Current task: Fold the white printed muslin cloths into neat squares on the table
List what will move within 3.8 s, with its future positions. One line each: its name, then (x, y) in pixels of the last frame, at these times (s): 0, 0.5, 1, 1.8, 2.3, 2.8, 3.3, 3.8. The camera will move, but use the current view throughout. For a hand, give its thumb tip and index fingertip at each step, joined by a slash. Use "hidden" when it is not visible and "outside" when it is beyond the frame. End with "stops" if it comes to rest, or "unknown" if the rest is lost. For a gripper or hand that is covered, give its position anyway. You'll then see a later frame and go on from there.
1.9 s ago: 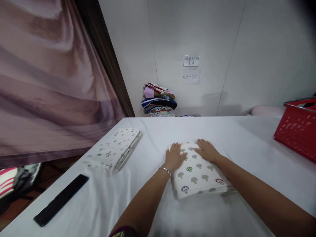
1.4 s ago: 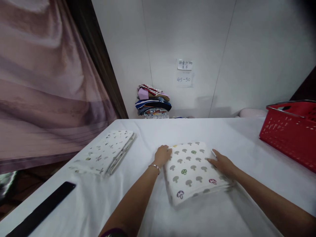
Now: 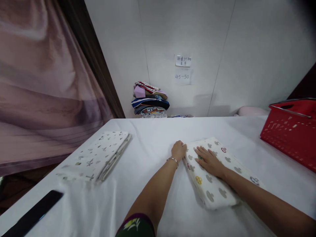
white mushroom-print muslin cloth: (218, 172) (215, 173) (212, 175) (213, 174) (216, 175) (215, 175) (216, 172) (220, 177)
left hand: (185, 145)/(184, 147) (186, 143)/(184, 147) (183, 143)/(183, 147) (189, 142)/(188, 140) (198, 149)/(192, 142) (198, 149)/(193, 143) (197, 147)/(192, 146) (191, 161)/(187, 163)
right hand: (198, 157)/(195, 149) (213, 138)/(215, 140) (214, 138)/(215, 141) (212, 139)/(214, 142) (213, 139)/(215, 142) (204, 147)/(204, 140) (229, 159)/(231, 150) (238, 159)/(237, 151)

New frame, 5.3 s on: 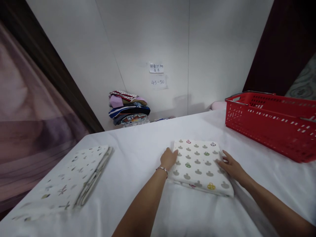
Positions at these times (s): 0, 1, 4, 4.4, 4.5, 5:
white mushroom-print muslin cloth: (199, 165) (196, 164) (206, 166) (207, 167) (204, 169) (203, 168)
left hand: (176, 150)/(170, 151) (181, 166)/(171, 159) (191, 169)/(188, 168) (204, 171)/(193, 164) (206, 171)/(195, 165) (199, 168)/(197, 166)
right hand: (217, 158)/(222, 150) (203, 146)/(200, 139) (216, 151)/(217, 145) (212, 153)/(208, 142) (208, 158)/(203, 146) (202, 166)/(200, 146)

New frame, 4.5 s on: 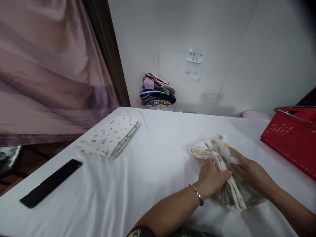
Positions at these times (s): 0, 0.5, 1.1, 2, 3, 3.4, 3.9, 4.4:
white mushroom-print muslin cloth: (226, 170) (226, 168) (225, 174) (206, 147) (208, 145) stops
left hand: (231, 172)/(217, 163) (223, 166)/(220, 164) (208, 165)/(206, 171) (188, 142)/(182, 140) (202, 158)/(201, 162) (203, 161)/(202, 162) (200, 160)/(200, 162) (200, 162)/(201, 163)
right hand: (233, 162)/(230, 148) (227, 166)/(228, 147) (235, 162)/(236, 150) (228, 151)/(229, 148) (231, 166)/(224, 163) (231, 169)/(223, 165) (232, 167)/(224, 164) (217, 164)/(212, 155)

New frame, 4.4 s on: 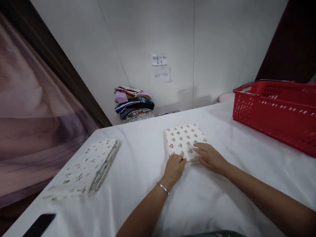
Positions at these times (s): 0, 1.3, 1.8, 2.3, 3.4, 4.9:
white mushroom-print muslin cloth: (187, 142) (189, 146) (190, 147) (191, 146) (198, 157) (199, 155)
left hand: (184, 163)/(186, 163) (182, 143)/(175, 136) (181, 144)/(174, 138) (181, 144)/(174, 137) (192, 167)/(184, 160) (191, 164)/(184, 159)
right hand: (199, 159)/(193, 152) (195, 143)/(194, 135) (188, 134)/(189, 128) (190, 135)/(189, 129) (201, 156)/(200, 151) (195, 175)/(195, 173)

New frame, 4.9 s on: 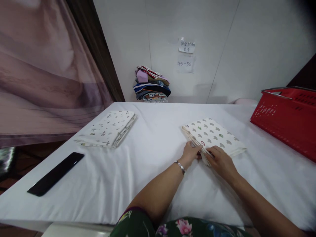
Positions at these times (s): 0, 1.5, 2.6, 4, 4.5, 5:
left hand: (203, 145)/(195, 141) (202, 146)/(194, 141) (202, 149)/(195, 142) (202, 149)/(195, 143) (190, 138)/(189, 135) (185, 132)/(187, 135)
right hand: (206, 153)/(205, 153) (204, 153)/(206, 153) (207, 151)/(208, 153) (204, 160)/(202, 146) (211, 155)/(207, 144) (208, 160)/(206, 150)

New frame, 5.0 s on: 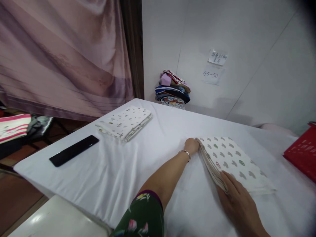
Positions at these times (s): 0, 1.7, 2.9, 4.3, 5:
left hand: (198, 145)/(199, 149) (206, 155)/(207, 157) (206, 153)/(202, 153) (200, 146)/(198, 146) unknown
right hand: (221, 188)/(221, 174) (217, 159)/(210, 147) (215, 158)/(209, 150) (212, 155)/(209, 155) (212, 154)/(209, 154)

